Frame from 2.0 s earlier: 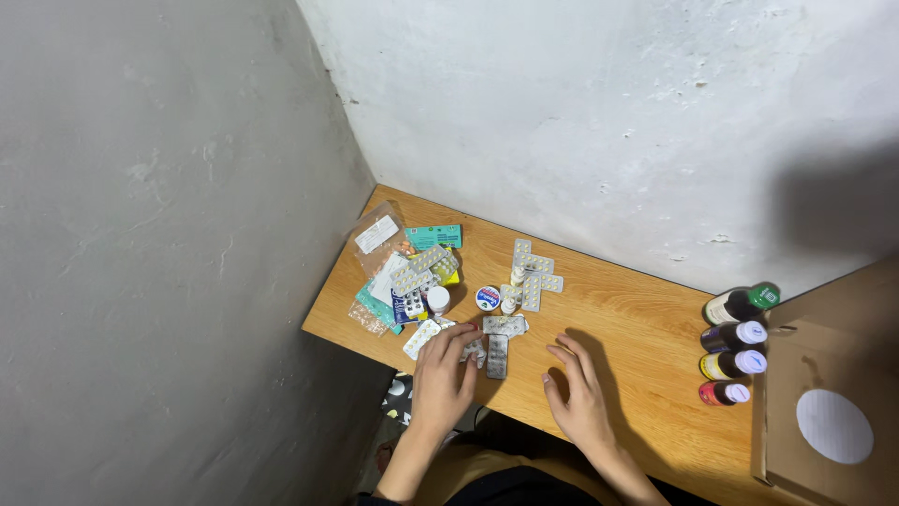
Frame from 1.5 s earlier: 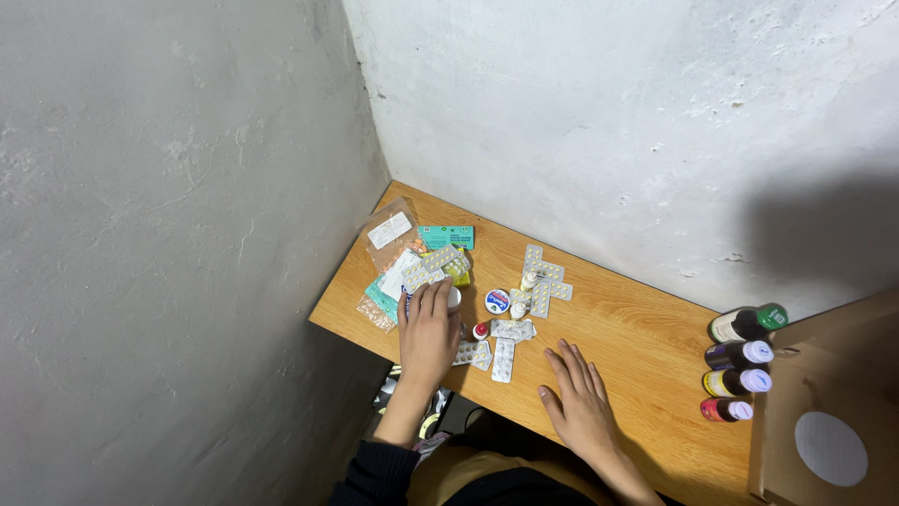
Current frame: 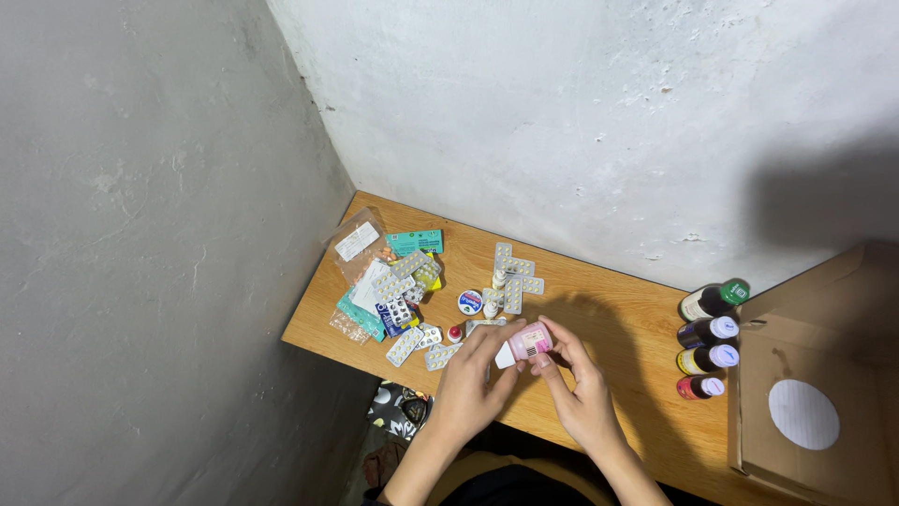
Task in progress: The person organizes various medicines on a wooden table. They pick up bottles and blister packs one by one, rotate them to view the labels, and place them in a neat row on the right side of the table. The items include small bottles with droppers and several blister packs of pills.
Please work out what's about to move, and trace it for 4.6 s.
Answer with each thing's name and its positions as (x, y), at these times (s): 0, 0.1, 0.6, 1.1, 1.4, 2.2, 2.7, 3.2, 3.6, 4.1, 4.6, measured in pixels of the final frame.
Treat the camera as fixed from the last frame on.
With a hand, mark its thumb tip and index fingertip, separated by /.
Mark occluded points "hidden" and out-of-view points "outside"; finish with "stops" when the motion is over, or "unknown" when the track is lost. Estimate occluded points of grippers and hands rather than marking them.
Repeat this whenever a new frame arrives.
pink pill bottle with white cap: (524, 344) (525, 345) (534, 347) (547, 365) (537, 335) (541, 340) (531, 340) (498, 337) (480, 339) (508, 342) (601, 345)
left hand: (523, 366)/(522, 323) (527, 369)/(523, 323) (540, 388)/(520, 310) (536, 385)/(543, 330) (533, 358)/(523, 317) (530, 365)/(526, 320) (527, 366)/(515, 323) (488, 364)/(479, 321) (473, 366)/(461, 324) (502, 366)/(487, 326) (600, 372)/(581, 333)
right hand: (538, 358)/(541, 321) (540, 358)/(545, 320) (520, 378)/(551, 319) (550, 378)/(544, 341) (540, 374)/(555, 332) (530, 387)/(531, 353) (529, 382)/(539, 345) (494, 386)/(494, 352) (484, 385)/(482, 349) (512, 389)/(505, 351) (604, 385)/(623, 336)

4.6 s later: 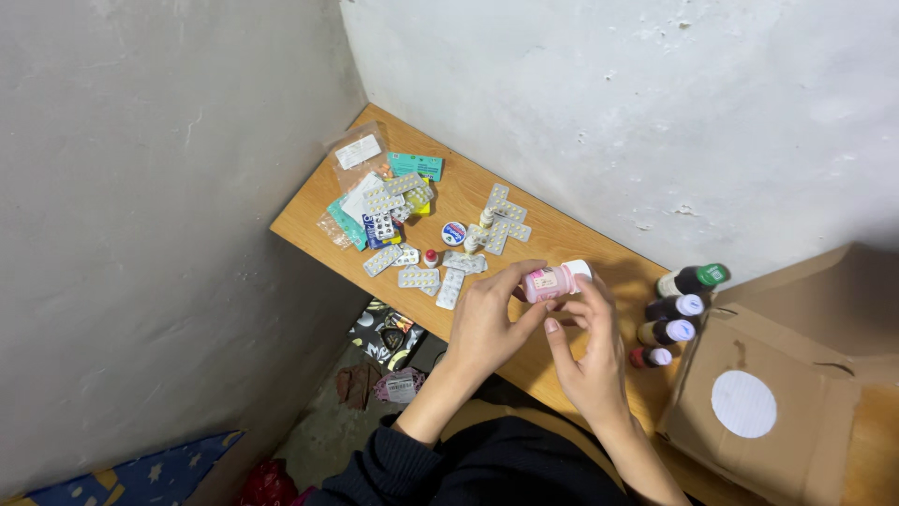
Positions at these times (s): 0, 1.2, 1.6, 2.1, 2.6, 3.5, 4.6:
pink pill bottle with white cap: (556, 281) (651, 388) (648, 383) stops
left hand: (549, 305)/(541, 266) (627, 407)/(631, 380) (631, 403)/(636, 370) (616, 397)/(620, 359) (537, 348)/(539, 304) (452, 314)/(460, 275) (439, 290)/(416, 248)
right hand: (551, 320)/(580, 277) (641, 399)/(660, 374) (635, 393)/(663, 370) (645, 395)/(679, 368) (546, 350)/(562, 316) (485, 305)/(502, 268) (487, 296)/(502, 269)

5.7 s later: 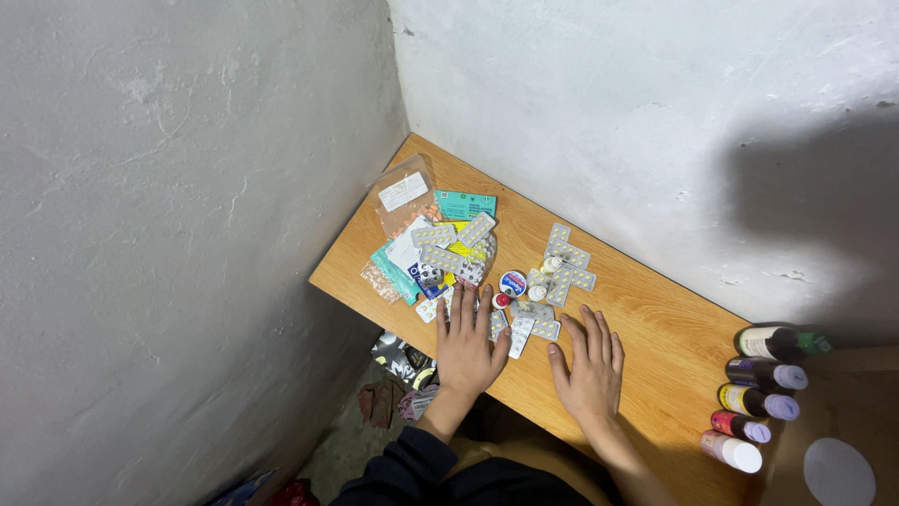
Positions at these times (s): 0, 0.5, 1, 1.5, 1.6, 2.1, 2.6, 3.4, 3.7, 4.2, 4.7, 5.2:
white dropper bottle with gold label: (549, 266) (549, 266) (549, 266) (555, 263) (563, 265) (597, 332) (640, 361) (772, 404) (777, 399) (787, 402) stops
left hand: (505, 328)/(484, 286) (505, 329)/(484, 287) (505, 331)/(483, 289) (504, 331)/(483, 288) (505, 331)/(484, 288) (510, 338)/(485, 288) (603, 380)/(593, 328) (782, 442)/(794, 376) (782, 438)/(812, 387) (794, 440)/(833, 395) (797, 439)/(834, 384) (794, 437)/(821, 395)
right hand: (552, 347)/(567, 316) (551, 347)/(567, 317) (564, 306)/(584, 283) (554, 272)/(557, 251) (560, 274)/(566, 251) (593, 338)/(606, 315) (636, 367)/(659, 339) (786, 416)/(785, 369) (774, 433)/(792, 380) (773, 433)/(815, 393) (779, 440)/(816, 404) (788, 456)/(819, 422)

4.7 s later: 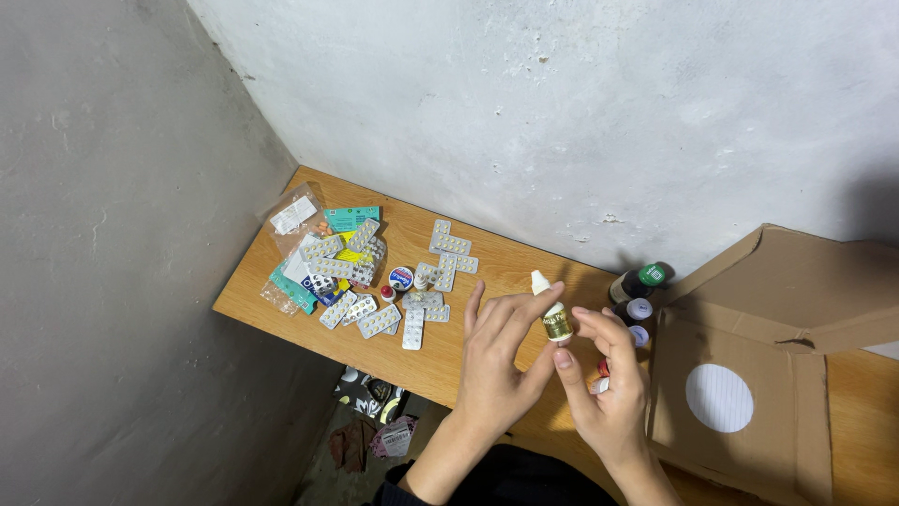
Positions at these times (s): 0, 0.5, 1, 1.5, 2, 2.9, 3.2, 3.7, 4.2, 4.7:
left hand: (558, 343)/(557, 285) (555, 342)/(552, 298) (565, 341)/(544, 301) (558, 343)/(560, 300) (558, 341)/(560, 287) (553, 340)/(558, 294) (554, 348)/(567, 298) stops

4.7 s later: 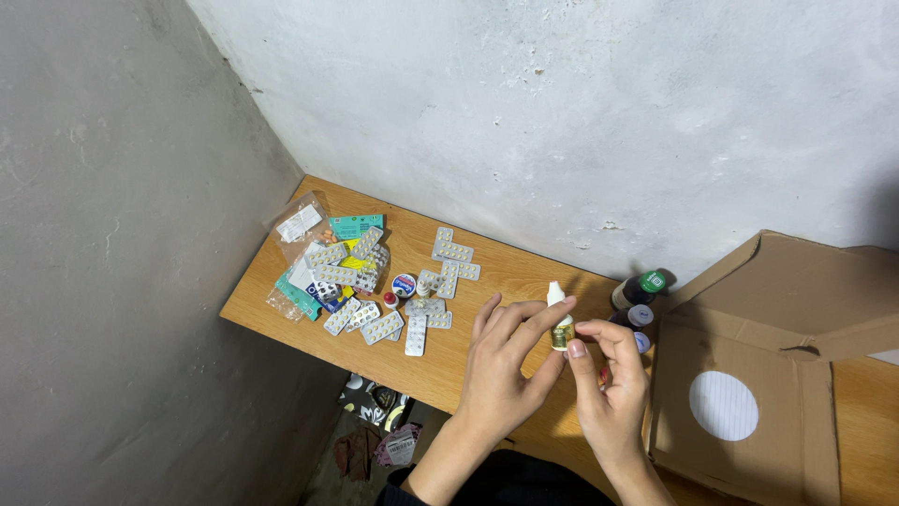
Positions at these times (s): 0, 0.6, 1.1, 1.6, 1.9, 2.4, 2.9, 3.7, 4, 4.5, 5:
white dropper bottle with gold label: (560, 325) (566, 326) (567, 322) (560, 321) (561, 321) (573, 325) (553, 339) (598, 330) (587, 349) (594, 355) (596, 353)
left hand: (561, 352)/(569, 301) (570, 358)/(577, 298) (570, 353)/(574, 291) (568, 346)/(552, 283) (563, 353)/(551, 278) (559, 346)/(562, 289) (551, 349)/(550, 329) (559, 391)/(560, 344) (560, 406)/(562, 357) (545, 412)/(564, 366) (541, 416)/(563, 367)
right hand: (573, 345)/(580, 328) (583, 347)/(590, 330) (570, 350)/(590, 327) (568, 349)/(578, 318) (560, 347)/(581, 324) (569, 340)/(581, 319) (561, 351)/(563, 322) (609, 343)/(610, 327) (596, 356)/(594, 342) (610, 360)/(601, 349) (600, 361)/(591, 329)

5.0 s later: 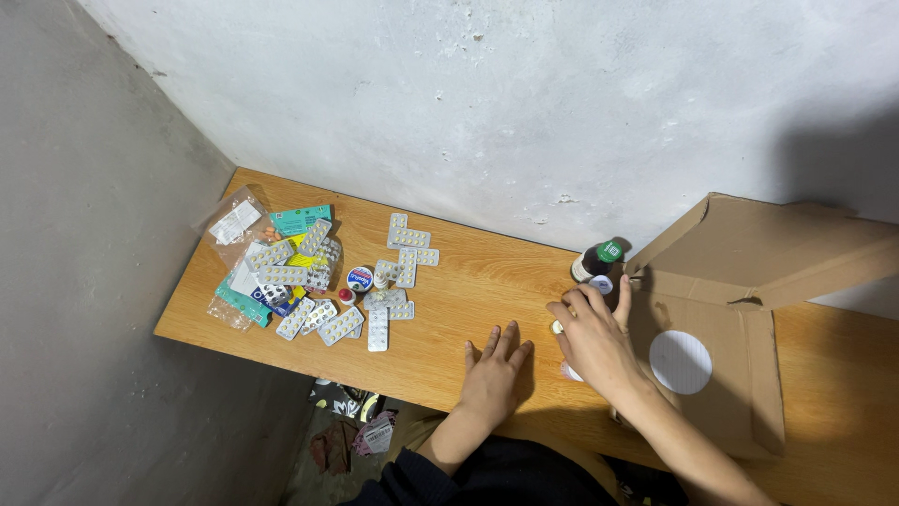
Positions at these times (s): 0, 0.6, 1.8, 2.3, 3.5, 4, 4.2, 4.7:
white dropper bottle with gold label: (384, 278) (384, 278) (390, 287) (497, 319) (525, 339) (530, 350) (531, 355) (540, 360)
left hand: (511, 394)/(528, 343) (462, 361)/(462, 328) (412, 313)/(396, 285) (503, 350)/(506, 322) (541, 363)/(522, 295) (532, 374)/(535, 322) (531, 376)/(538, 323) (541, 377)/(546, 329)
right hand: (562, 334)/(551, 304) (475, 358)/(483, 314) (468, 373)/(470, 332) (499, 358)/(511, 301) (517, 351)/(523, 321) (510, 367)/(521, 336) (507, 370)/(522, 336) (516, 368)/(530, 342)

